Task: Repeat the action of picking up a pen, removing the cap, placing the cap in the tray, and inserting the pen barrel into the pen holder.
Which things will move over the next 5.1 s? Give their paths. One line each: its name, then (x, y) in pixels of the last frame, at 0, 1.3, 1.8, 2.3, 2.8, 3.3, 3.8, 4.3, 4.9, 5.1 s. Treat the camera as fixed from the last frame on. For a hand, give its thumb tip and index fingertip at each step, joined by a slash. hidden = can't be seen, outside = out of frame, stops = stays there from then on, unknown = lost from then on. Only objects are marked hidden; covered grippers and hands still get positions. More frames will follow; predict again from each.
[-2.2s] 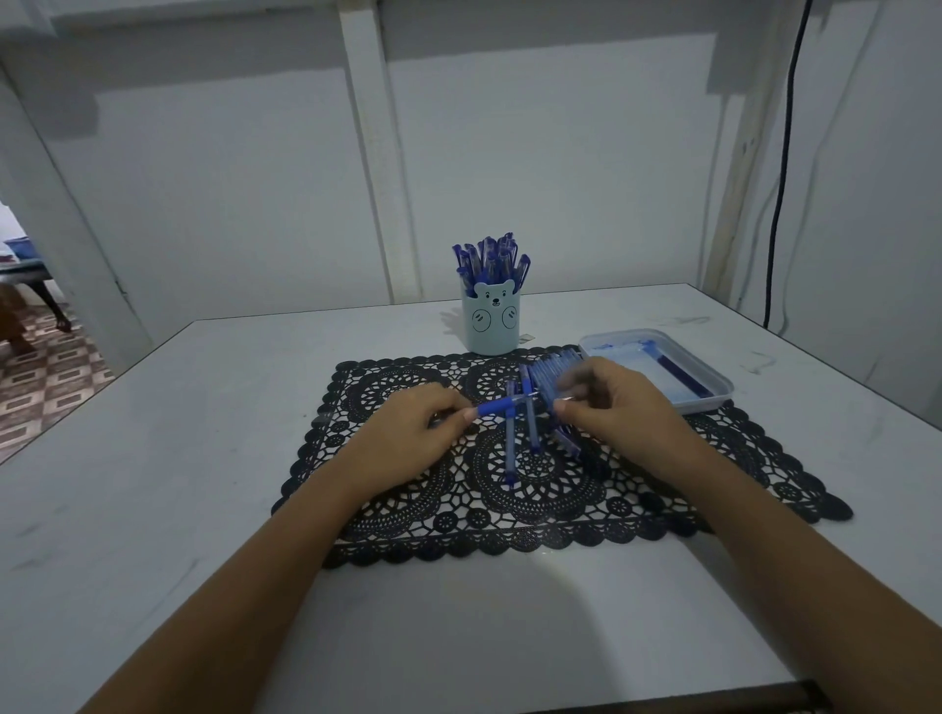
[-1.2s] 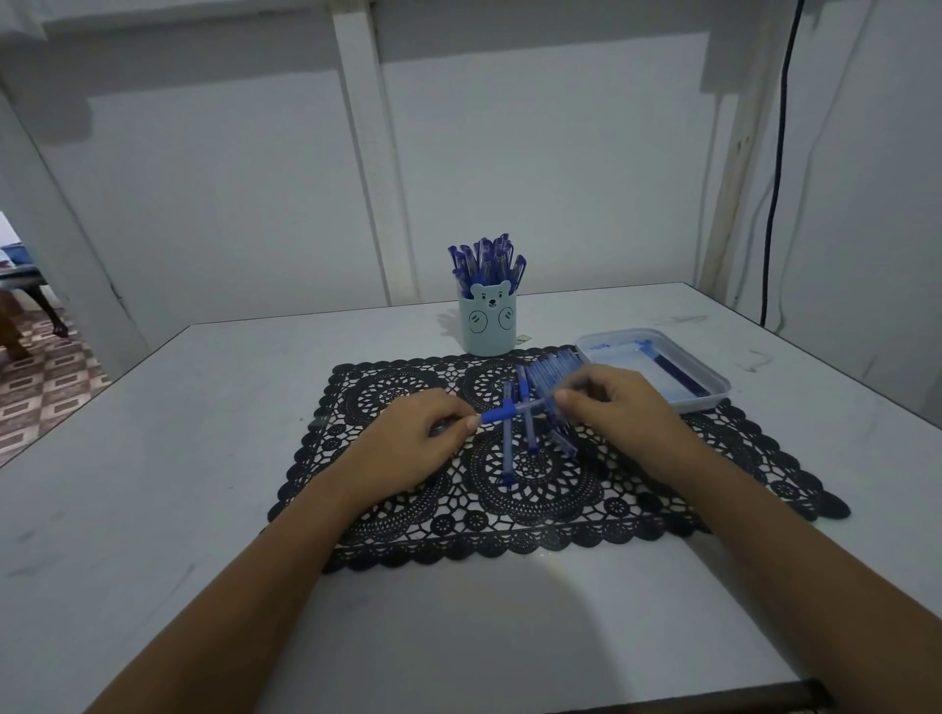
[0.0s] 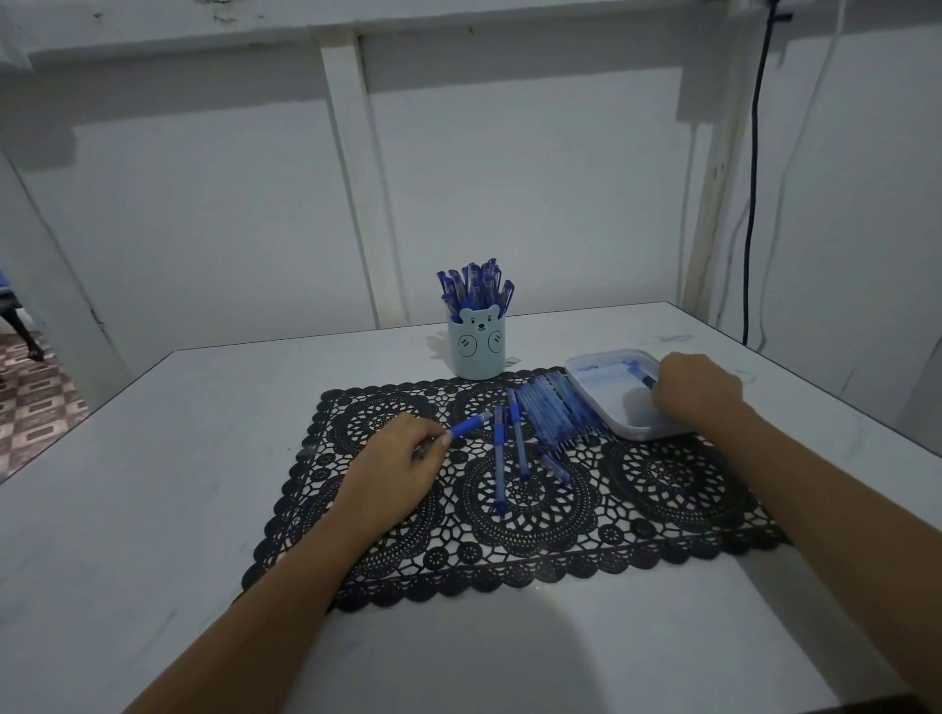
blue gel pen: (453, 431) (448, 425) (449, 437) (467, 453) (483, 456) (466, 439) (476, 447) (491, 460) stops
blue ink refill: (649, 383) (543, 398) (527, 419) (518, 444) (515, 450) hidden hidden hidden hidden hidden
small metal pen tip: hidden hidden hidden hidden hidden hidden (532, 433) (536, 451) stops
left hand: (445, 432)/(448, 430) (454, 430)/(464, 393) (460, 434)/(470, 415) (477, 452)/(487, 433) (495, 459)/(499, 445) (472, 442)/(479, 430) (485, 450)/(490, 438) (500, 463)/(508, 448) stops
right hand: (665, 380)/(669, 376) (576, 402)/(563, 397) (572, 423)/(559, 418) (552, 448)/(542, 440) (518, 442)/(523, 449) (523, 480)/(523, 474) (530, 431)/(523, 426) (519, 449)/(526, 455) (520, 453)/(527, 466) (518, 453)/(527, 466)

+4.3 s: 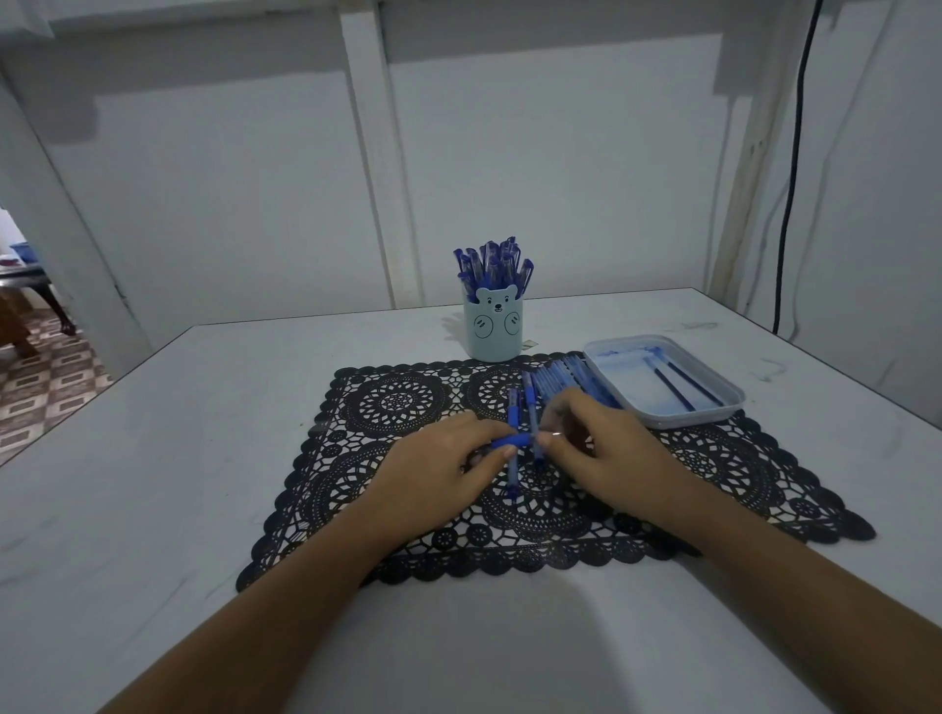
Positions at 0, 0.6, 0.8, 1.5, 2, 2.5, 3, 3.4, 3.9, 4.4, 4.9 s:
blue gel pen: (503, 442) (503, 443) (503, 442) (488, 417) (495, 425) (513, 451) (480, 409) (436, 217) (483, 220) (489, 263) hidden
clear blue pen cap: hidden hidden hidden (562, 449) (557, 419) (545, 440) (511, 397) (436, 160) (482, 192) hidden hidden
small metal pen tip: (551, 434) (550, 436) (548, 433) (526, 404) (532, 419) hidden hidden hidden hidden hidden hidden
left hand: (513, 445)/(522, 430) (515, 446)/(523, 429) (515, 443)/(525, 428) (490, 418)/(493, 404) (500, 430)/(503, 416) (514, 448)/(518, 453) (481, 404)/(492, 392) (434, 193)/(432, 185) (481, 215)/(474, 164) (492, 241)/(489, 234) (514, 411)/(526, 413)
right hand: (533, 431)/(540, 438) (534, 436)/(541, 449) (532, 435)/(541, 449) (553, 453)/(566, 443) (554, 409)/(550, 422) (536, 440)/(527, 440) (547, 417)/(542, 373) (552, 428)/(544, 391) stops

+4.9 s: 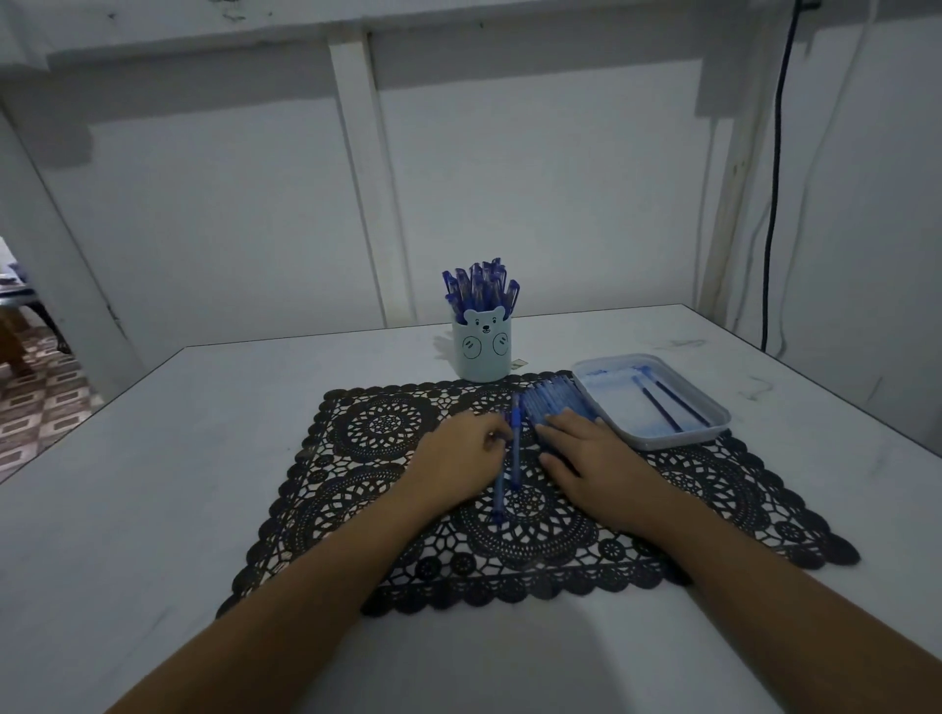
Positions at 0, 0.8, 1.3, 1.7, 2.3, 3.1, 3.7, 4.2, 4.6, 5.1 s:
blue gel pen: (500, 468) (501, 442) (490, 481) (482, 473) (492, 473) (491, 477) (470, 467) (451, 467) (461, 476) (431, 481)
clear blue pen cap: (487, 431) (462, 451) hidden hidden hidden hidden (576, 491) stops
empty clear pen refill: hidden hidden hidden hidden hidden hidden (516, 453) (518, 451) (498, 468) (488, 464)
small metal pen tip: hidden hidden hidden hidden hidden (532, 469) (547, 445) (565, 438) (531, 462) hidden
left hand: (501, 434)/(514, 435) (467, 444)/(474, 430) (494, 481)/(499, 468) (488, 475)/(486, 470) (492, 477)/(501, 465) (491, 479)/(500, 473) (470, 463)/(482, 465) (465, 463)/(476, 449) (478, 479)/(495, 456) (469, 462)/(474, 465)
right hand: (537, 450)/(529, 415) (525, 450)/(519, 417) (500, 486)/(510, 487) (517, 457)/(527, 453) (520, 449)/(538, 494) (519, 454)/(531, 482) (535, 455)/(529, 444) (551, 444)/(546, 442) (513, 469)/(509, 462) (536, 459)/(531, 461)

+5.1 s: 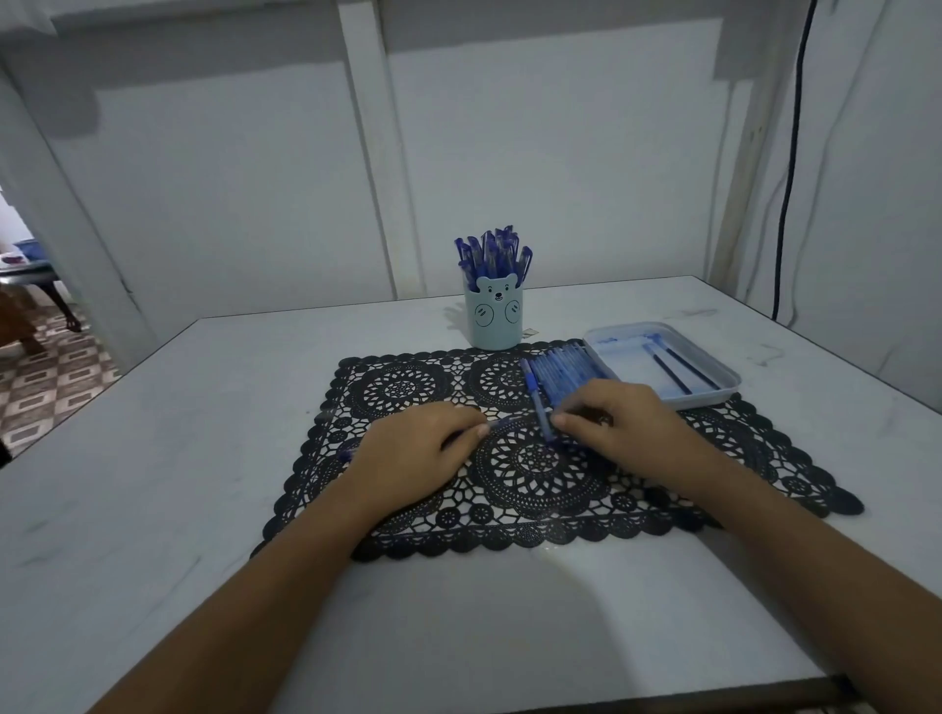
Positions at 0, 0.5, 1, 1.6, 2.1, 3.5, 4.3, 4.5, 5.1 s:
blue gel pen: (449, 437) (454, 438) (457, 439) (451, 419) (453, 421) (452, 419) (448, 414) (446, 411) (476, 426)
empty clear pen refill: (503, 423) (504, 422) (507, 428) (540, 389) hidden hidden hidden hidden hidden
blue ink refill: (668, 371) (668, 371) (668, 371) hidden hidden (554, 366) (551, 382) (544, 383) (520, 410)
left hand: (486, 420)/(490, 424) (488, 425)/(493, 423) (498, 428)/(502, 425) (476, 413)/(478, 416) (471, 415)/(475, 407) (475, 411)/(485, 402) (477, 404)/(494, 392) (474, 403)/(493, 387) (500, 423)/(509, 412)
right hand: (550, 417)/(546, 419) (534, 465)/(511, 448) (534, 442)/(529, 433) (594, 367)/(590, 378) (591, 392)/(617, 388) (591, 370)/(594, 374) (595, 359)/(589, 364) (591, 363)/(586, 371) (537, 394)/(522, 395)

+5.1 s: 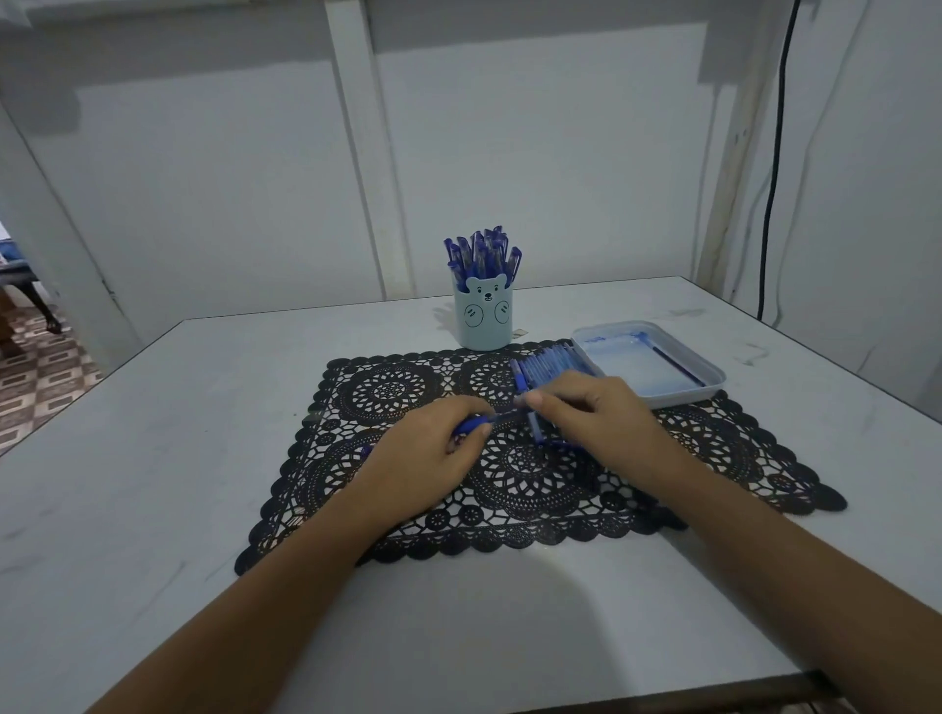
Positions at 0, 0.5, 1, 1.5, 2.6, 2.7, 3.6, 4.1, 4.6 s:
blue gel pen: (465, 427) (464, 426) (464, 429) (476, 434) (493, 435) (489, 429) (469, 431) (491, 431) (485, 419)
clear blue pen cap: hidden hidden hidden hidden hidden hidden (555, 402) (530, 418) (506, 412)
small metal pen tip: hidden hidden (531, 412) (514, 421) (520, 425) (519, 419) (512, 421) hidden hidden
left hand: (490, 424)/(499, 413) (490, 423)/(499, 414) (487, 423)/(496, 415) (500, 432)/(510, 420) (509, 432)/(515, 434) (508, 431)/(514, 422) (489, 429)/(499, 414) (504, 426)/(510, 442) (498, 414)/(512, 413)
right hand: (526, 395)/(511, 396) (527, 407)/(510, 383) (528, 414)/(521, 406) (515, 418)/(506, 421) (515, 421)/(525, 441) (518, 411)/(525, 437) (540, 402)/(535, 401) (511, 425)/(504, 421) (508, 399)/(507, 372)

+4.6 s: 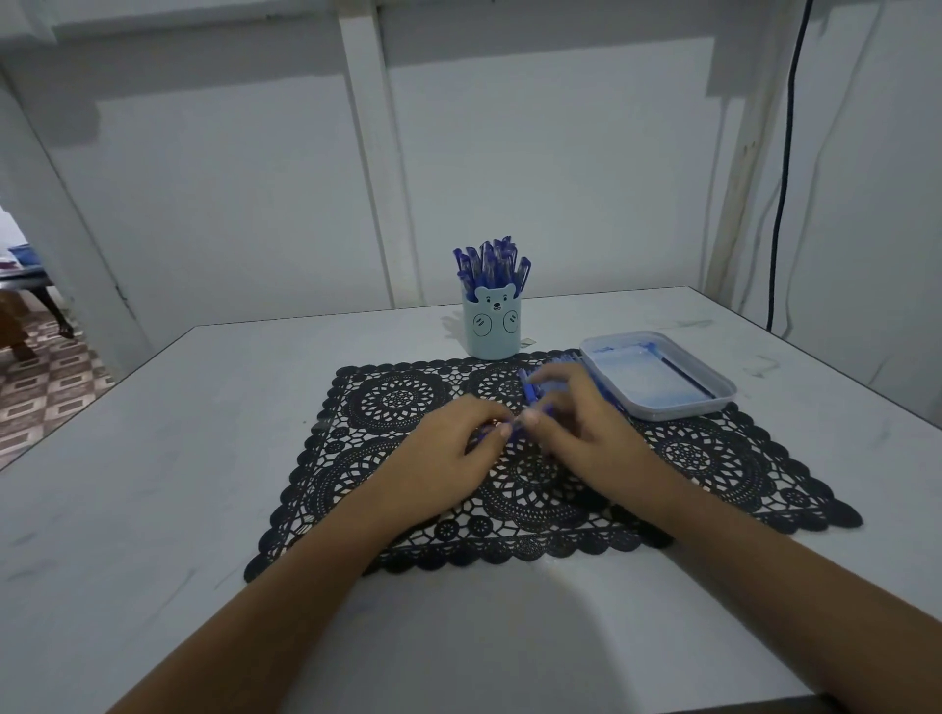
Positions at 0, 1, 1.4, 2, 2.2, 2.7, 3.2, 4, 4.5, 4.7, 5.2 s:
blue gel pen: (495, 428) (474, 212) (486, 264) hidden hidden hidden hidden hidden hidden hidden hidden
blue gel pen: (530, 395) (530, 395) (530, 395) (530, 395) (544, 419) (531, 397) (527, 422) (522, 453) (517, 452) (515, 441) (492, 433)
clear blue pen cap: (517, 423) (470, 168) hidden hidden hidden hidden hidden hidden hidden hidden hidden
left hand: (508, 424)/(521, 423) (471, 189)/(464, 168) (488, 214)/(479, 237) (514, 307)/(522, 303) (538, 386)/(537, 387) (513, 414)/(517, 397) (494, 426)/(507, 418) (515, 456)/(515, 447) (507, 457)/(510, 452) (508, 443)/(506, 437) (488, 433)/(490, 427)
right hand: (519, 410)/(518, 382) (552, 417)/(543, 387) (551, 417)/(543, 387) (554, 416)/(546, 390) (556, 418)/(548, 397) (557, 417)/(549, 396) (538, 434)/(535, 406) (530, 456)/(538, 457) (528, 457)/(530, 456) (527, 434)/(531, 430) (544, 415)/(537, 406)

